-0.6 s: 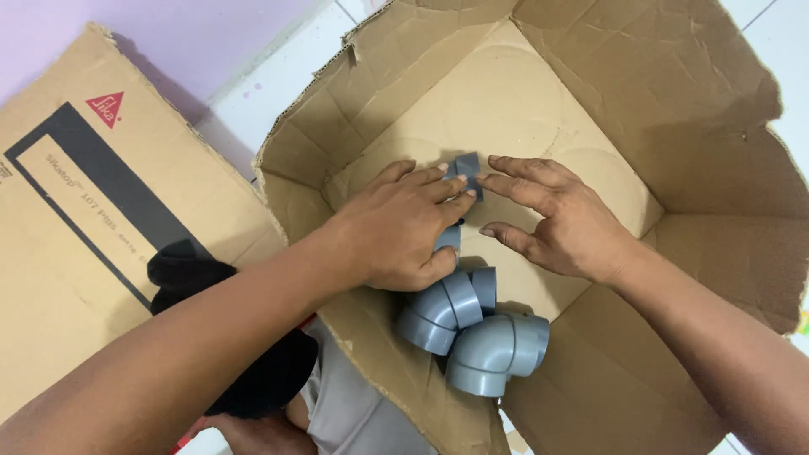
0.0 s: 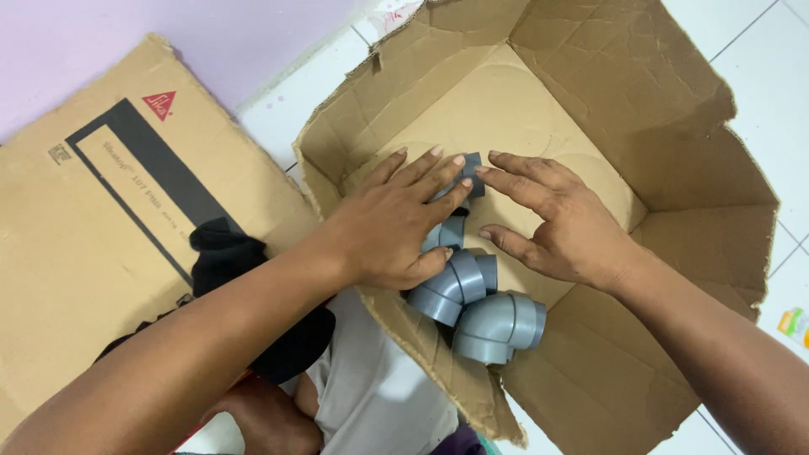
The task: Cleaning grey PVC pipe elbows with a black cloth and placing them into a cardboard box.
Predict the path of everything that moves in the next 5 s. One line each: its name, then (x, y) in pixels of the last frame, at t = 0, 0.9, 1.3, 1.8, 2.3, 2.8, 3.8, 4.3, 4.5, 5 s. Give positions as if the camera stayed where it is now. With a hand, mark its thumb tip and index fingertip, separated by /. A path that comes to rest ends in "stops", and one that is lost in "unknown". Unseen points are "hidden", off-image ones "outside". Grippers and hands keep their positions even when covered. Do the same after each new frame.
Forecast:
black cloth: (259, 316) (259, 316) (259, 316) (259, 316) (259, 316) (259, 316) (259, 316) (233, 251) (238, 233) (185, 276)
left hand: (445, 255)/(469, 184) outside outside outside outside outside outside (102, 386)/(23, 352) (109, 378)/(18, 348) (119, 355)/(62, 340)
right hand: (489, 231)/(478, 173) outside outside outside outside outside (47, 421)/outside (157, 303)/(109, 298) (161, 257)/(124, 258) (80, 362)/(56, 339)

